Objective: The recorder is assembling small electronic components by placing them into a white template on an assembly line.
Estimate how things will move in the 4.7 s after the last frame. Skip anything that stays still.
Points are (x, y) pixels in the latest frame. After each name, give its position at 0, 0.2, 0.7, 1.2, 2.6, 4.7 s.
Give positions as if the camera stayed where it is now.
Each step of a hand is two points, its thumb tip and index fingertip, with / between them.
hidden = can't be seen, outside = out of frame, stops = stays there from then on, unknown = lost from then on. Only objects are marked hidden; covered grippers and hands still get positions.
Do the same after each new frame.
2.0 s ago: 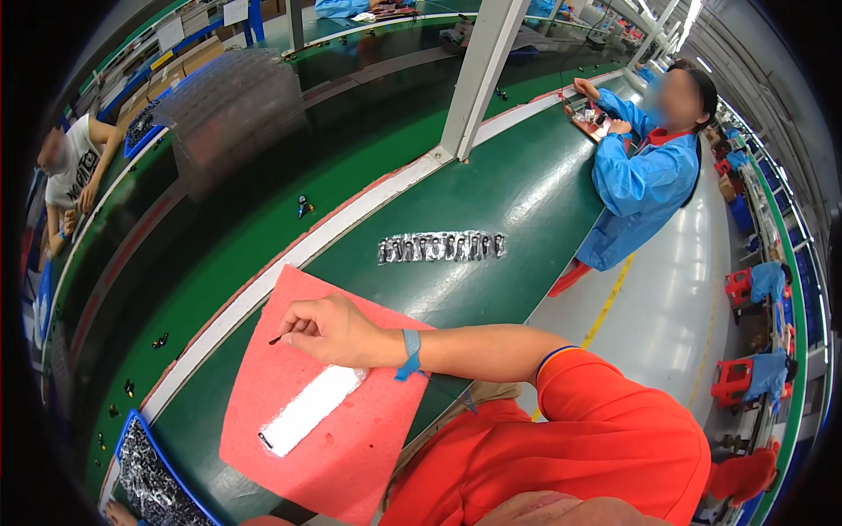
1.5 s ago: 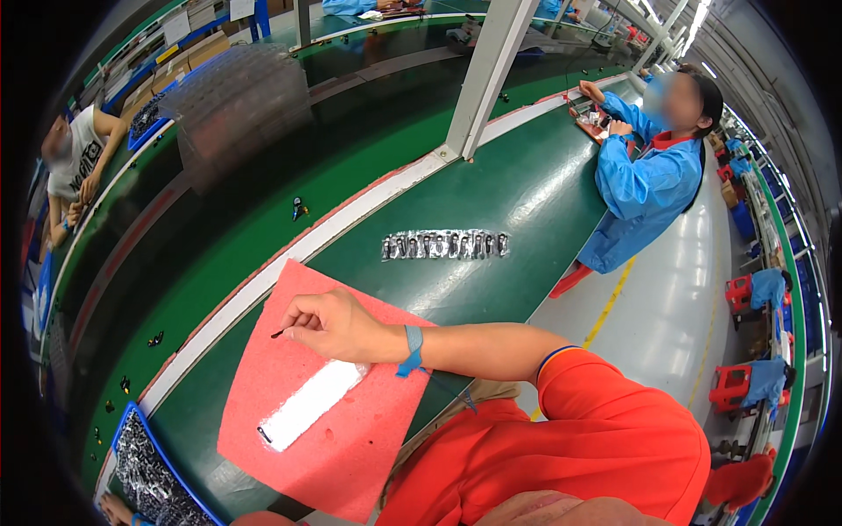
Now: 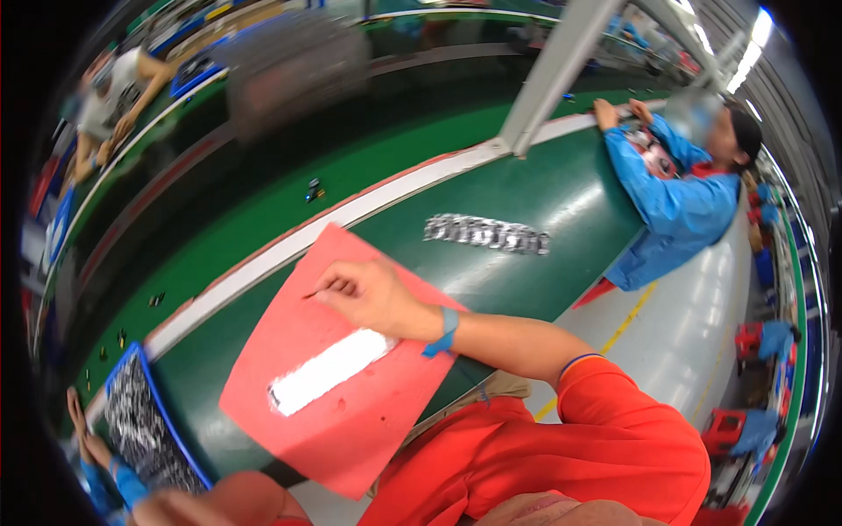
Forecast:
small black plastic cover: (309, 296) (335, 266) (345, 267) (352, 258) (325, 281) (329, 281)
right hand: (322, 296)/(323, 291) (345, 270)/(343, 265) (356, 271)/(355, 263) (360, 263)/(360, 257) (337, 284)/(336, 276) (340, 284)/(338, 276)

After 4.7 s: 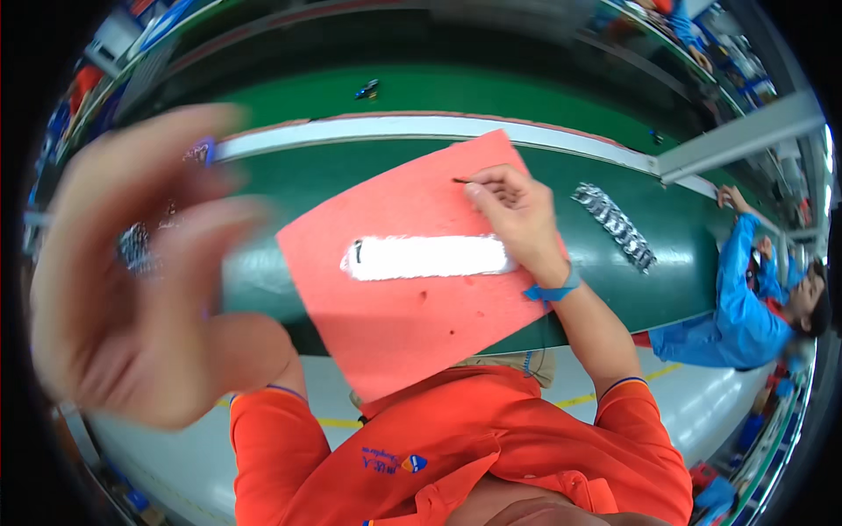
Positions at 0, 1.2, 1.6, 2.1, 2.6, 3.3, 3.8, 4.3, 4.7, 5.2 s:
small black plastic cover: (460, 181) (460, 176) (441, 186) (450, 185) (457, 181) (467, 214) (464, 198) (462, 182) (460, 170) (457, 186)
black earbud body with circuit: (657, 137) (657, 137) (657, 137) (657, 137) (657, 137) (657, 137) (627, 160) (606, 175) (593, 185) (592, 166)
left hand: (264, 276)/(260, 176) (334, 107)/(276, 24) (333, 120)/(318, 111) (378, 143)/(379, 144) (389, 142)/(375, 162) (527, 99)/(514, 95) (594, 113)/(582, 106) (534, 87)/(528, 85) (421, 174)/(423, 153) (438, 189)/(439, 173)
right hand: (471, 191)/(471, 182) (469, 187)/(468, 179) (461, 193)/(462, 187) (463, 190)/(464, 186) (472, 188)/(474, 185) (476, 218)/(477, 213) (461, 231)/(456, 218) (472, 215)/(473, 209) (475, 185)/(475, 178) (465, 194)/(466, 187)

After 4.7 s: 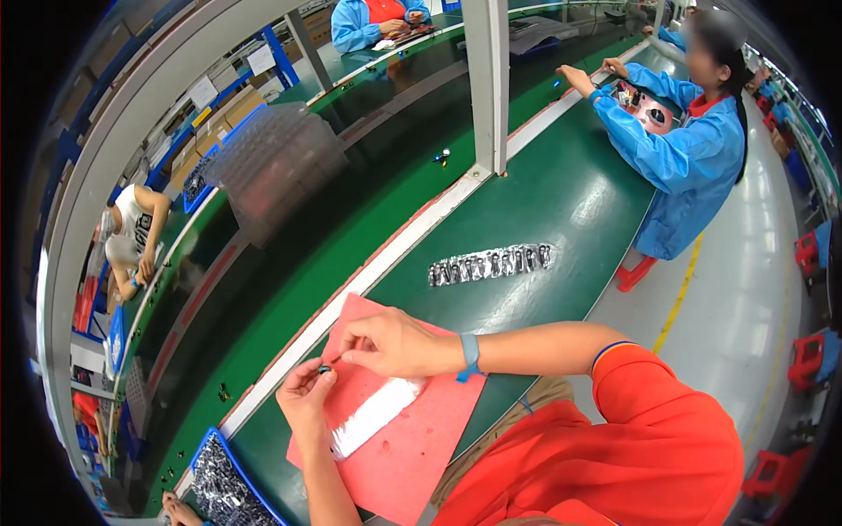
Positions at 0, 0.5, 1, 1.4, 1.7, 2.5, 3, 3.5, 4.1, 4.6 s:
left hand: (331, 372)/(320, 358) (343, 375)/(334, 366) (350, 375)/(339, 360) (350, 375)/(339, 361) (352, 375)/(342, 363) (353, 377)/(344, 362) (344, 376)/(337, 362) (349, 380)/(337, 361) (322, 370)/(329, 354) (342, 376)/(336, 356)
right hand: (352, 360)/(351, 354) (352, 370)/(351, 364) (357, 364)/(357, 359) (355, 366)/(358, 365) (356, 366)/(360, 367) (357, 366)/(364, 367) (354, 367)/(360, 362) (356, 370)/(359, 369) (354, 358)/(357, 362) (352, 352)/(354, 360)

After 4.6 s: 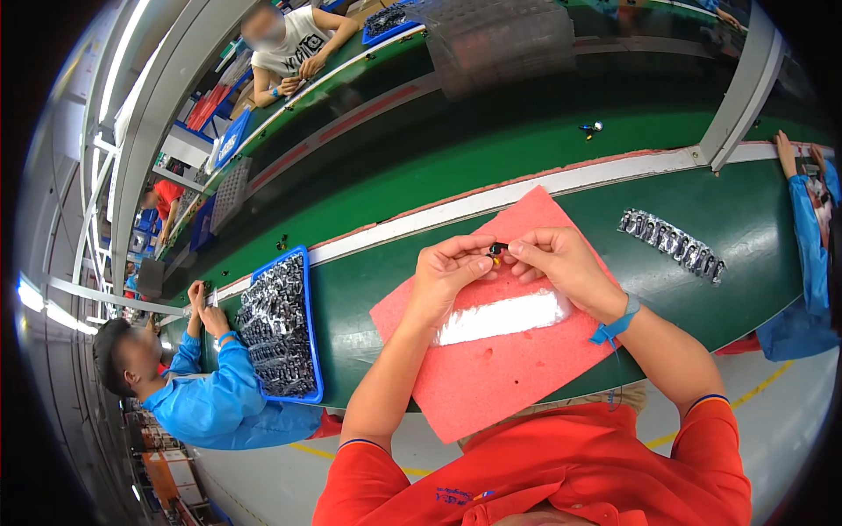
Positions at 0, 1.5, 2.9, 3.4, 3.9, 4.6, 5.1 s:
small black plastic cover: (499, 247) (430, 176) (359, 203) stops
black earbud body with circuit: (495, 251) (430, 176) (359, 203) stops
small black plastic cover: hidden (428, 327) (432, 329) (430, 329) (426, 326) (474, 271) (496, 242)
left hand: (487, 262)/(491, 239) (426, 180)/(423, 167) (442, 318)/(437, 318) (426, 314)/(426, 318) (419, 317)/(426, 315) (459, 274)/(459, 259) (484, 268)/(479, 244)
right hand: (514, 245)/(507, 253) (513, 250)/(512, 236) (480, 337)/(473, 326) (470, 338)/(467, 330) (475, 337)/(471, 327) (487, 280)/(483, 270) (520, 251)/(515, 244)

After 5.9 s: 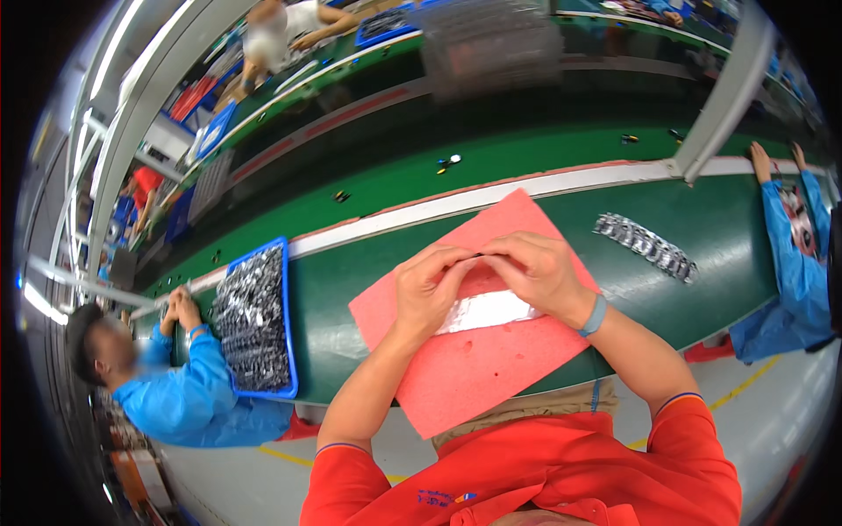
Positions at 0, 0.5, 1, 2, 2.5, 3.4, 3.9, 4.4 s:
small black plastic cover: (479, 255) (484, 234) (508, 203) (477, 226) (461, 237) (468, 242) (475, 250) (475, 253)
black earbud body with circuit: (630, 138) (630, 138) (630, 138) (578, 133) (478, 251) (470, 242) stops
left hand: (466, 263)/(468, 254) (464, 293)/(461, 258) (477, 319)/(490, 278) (555, 140)/(562, 138) (457, 252)/(467, 250) (455, 258)/(453, 245) (468, 259)/(463, 243) (468, 259)/(467, 243)
right hand: (492, 258)/(490, 251) (496, 242)/(498, 235) (526, 215)/(525, 208) (519, 268)/(524, 264) (481, 240)/(483, 238) (478, 245)/(479, 243) (486, 251)/(486, 255) (484, 254)/(485, 259)

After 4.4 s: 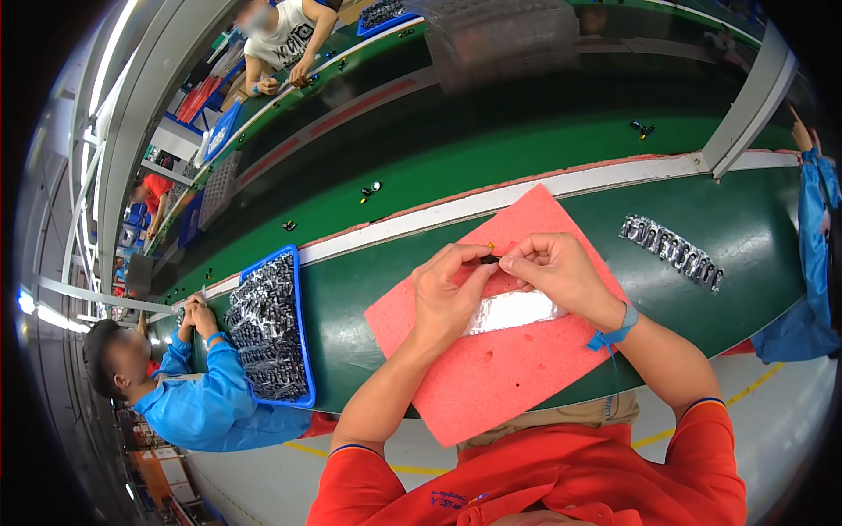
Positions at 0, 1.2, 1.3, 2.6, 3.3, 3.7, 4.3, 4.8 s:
small black plastic cover: (495, 259) (495, 260) (496, 260) (495, 259) (494, 259) (497, 252) (448, 157) (438, 161)
black earbud body with circuit: (488, 258) (491, 259) (491, 259) (493, 256) (490, 256) (497, 250) (449, 157) (438, 161)
left hand: (488, 267)/(486, 250) (490, 269)/(490, 249) (490, 270)/(491, 249) (488, 269)/(481, 241) (490, 268)/(486, 245) (474, 260)/(474, 244) (436, 173)/(432, 157) (510, 296)/(506, 276)
right hand: (504, 261)/(505, 266) (505, 262)/(509, 265) (505, 261)/(509, 265) (508, 258)/(508, 250) (507, 259)/(506, 250) (507, 259)/(509, 252) (494, 276)/(494, 268) (648, 210)/(648, 201)

